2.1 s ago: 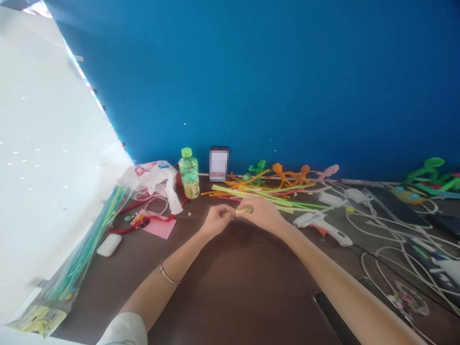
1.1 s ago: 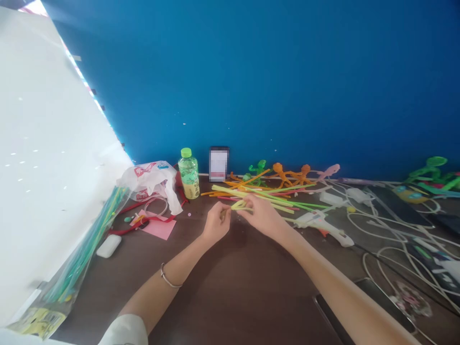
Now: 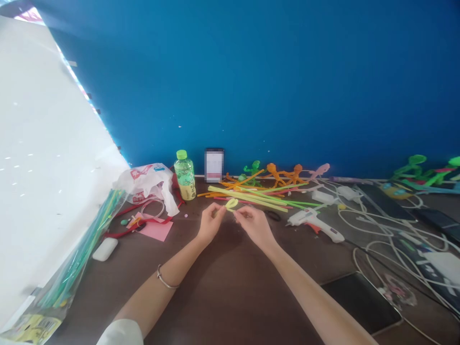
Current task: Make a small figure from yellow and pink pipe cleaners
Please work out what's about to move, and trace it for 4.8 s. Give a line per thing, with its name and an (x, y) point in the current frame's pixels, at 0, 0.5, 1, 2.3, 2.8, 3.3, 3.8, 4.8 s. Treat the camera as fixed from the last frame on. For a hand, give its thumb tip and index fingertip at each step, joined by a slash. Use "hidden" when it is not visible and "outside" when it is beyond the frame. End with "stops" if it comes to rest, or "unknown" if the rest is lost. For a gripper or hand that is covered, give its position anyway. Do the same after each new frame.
left hand: (225, 207)/(222, 215) (222, 203)/(218, 213) (229, 212)/(224, 218) (221, 202)/(222, 211) (222, 203)/(225, 213) (228, 209)/(230, 219) (228, 210)/(229, 220) (218, 200)/(220, 212)
right hand: (234, 212)/(236, 219) (232, 213)/(232, 219) (235, 217)/(236, 222) (233, 210)/(228, 211) (234, 208)/(233, 204) (240, 202)/(236, 210) (238, 201)/(234, 209) (235, 209)/(233, 209)

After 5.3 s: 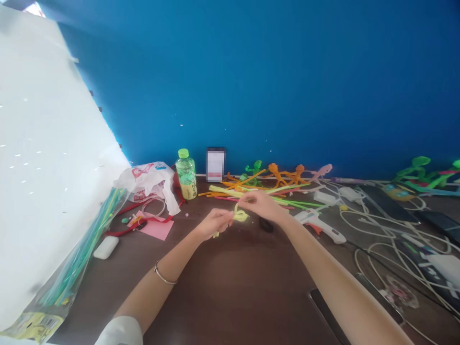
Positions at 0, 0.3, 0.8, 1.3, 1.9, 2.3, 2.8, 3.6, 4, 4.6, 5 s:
yellow pipe cleaner figure: (238, 217) (235, 208) (228, 203) (229, 204) (233, 209) (231, 204) (231, 208) (230, 207) (229, 206) (231, 211) (238, 218)
left hand: (232, 212)/(228, 224) (230, 206)/(227, 219) (222, 200)/(225, 211) (224, 208)/(226, 210) (228, 213)/(229, 209) (225, 203)/(223, 211) (226, 204)/(224, 214) (228, 205)/(222, 215) (224, 203)/(218, 214) (227, 205)/(225, 215) (234, 213)/(223, 220)
right hand: (238, 203)/(238, 207) (236, 200)/(235, 205) (236, 213)/(232, 218) (239, 216)/(235, 218) (248, 220)/(236, 222) (242, 215)/(235, 215) (240, 211)/(236, 213) (240, 208)/(235, 211) (239, 216)/(230, 208) (241, 212)/(241, 215) (242, 204)/(244, 207)

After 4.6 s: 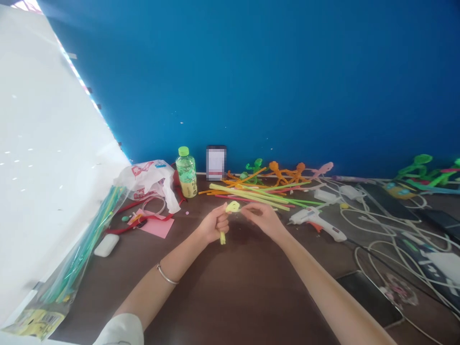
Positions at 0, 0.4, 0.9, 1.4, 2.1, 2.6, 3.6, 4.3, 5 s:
yellow pipe cleaner figure: (231, 209) (238, 216) (232, 206) (227, 203) (241, 220) (237, 209) (233, 212) (238, 211) (228, 206)
left hand: (227, 203)/(225, 213) (234, 211)/(223, 218) (228, 202)/(222, 212) (222, 198)/(219, 208) (237, 214)/(225, 220) (232, 205)/(225, 215) (228, 205)/(227, 215) (234, 206)/(227, 217) (222, 199)/(224, 208)
right hand: (241, 210)/(241, 213) (242, 202)/(244, 205) (241, 206)/(239, 210) (239, 215)/(231, 207) (246, 207)/(247, 210) (246, 210)/(242, 212) (242, 214)/(242, 218) (247, 209)/(245, 211) (236, 214)/(235, 215)

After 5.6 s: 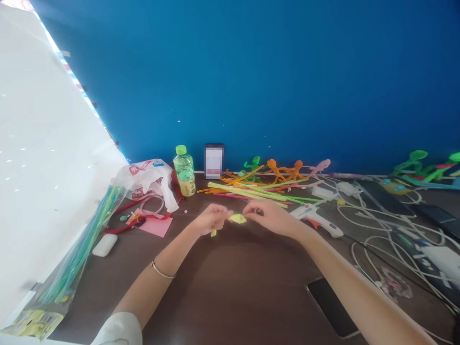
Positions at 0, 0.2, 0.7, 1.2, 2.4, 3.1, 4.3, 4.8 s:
yellow pipe cleaner figure: (236, 218) (238, 223) (238, 214) (236, 210) (236, 206) (241, 211) (244, 216) (244, 215)
left hand: (232, 213)/(225, 221) (236, 217)/(228, 224) (234, 210)/(227, 219) (234, 212)/(228, 219) (231, 211)/(228, 218) (239, 210)/(237, 217) (242, 216)/(242, 229) (240, 216)/(240, 228)
right hand: (247, 213)/(245, 218) (246, 214)/(245, 222) (245, 208)/(239, 212) (246, 207)/(242, 210) (243, 206)/(244, 202) (242, 215)/(243, 209) (253, 215)/(251, 213) (252, 216)/(252, 215)

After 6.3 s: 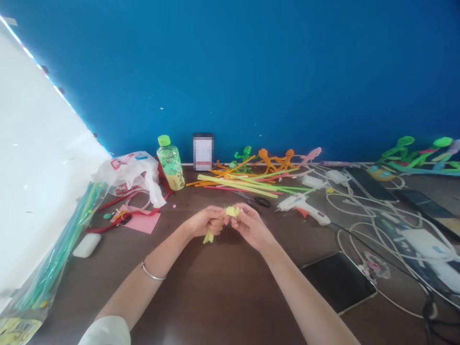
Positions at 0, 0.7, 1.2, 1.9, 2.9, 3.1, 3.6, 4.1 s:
left hand: (226, 211)/(224, 222) (227, 217)/(225, 228) (226, 212)/(226, 224) (224, 213)/(230, 205) (226, 215)/(228, 205) (225, 213)/(228, 208) (225, 209)/(228, 209) (229, 215)/(232, 211)

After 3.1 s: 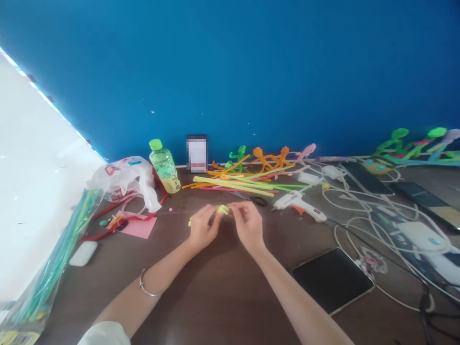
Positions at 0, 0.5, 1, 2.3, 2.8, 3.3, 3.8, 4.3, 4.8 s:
left hand: (220, 214)/(223, 210) (219, 211)/(223, 210) (224, 217)/(226, 213) (221, 217)/(225, 207) (223, 218)/(225, 212) (223, 215)/(222, 207) (220, 207)/(223, 212) (220, 206)/(221, 216) (220, 206)/(220, 222)
right hand: (234, 207)/(236, 209) (230, 208)/(232, 207) (234, 209)/(234, 210) (229, 210)/(223, 211) (229, 211)/(226, 212) (231, 208)/(230, 206) (233, 206)/(233, 207) (229, 210)/(230, 211) (228, 212)/(229, 213)

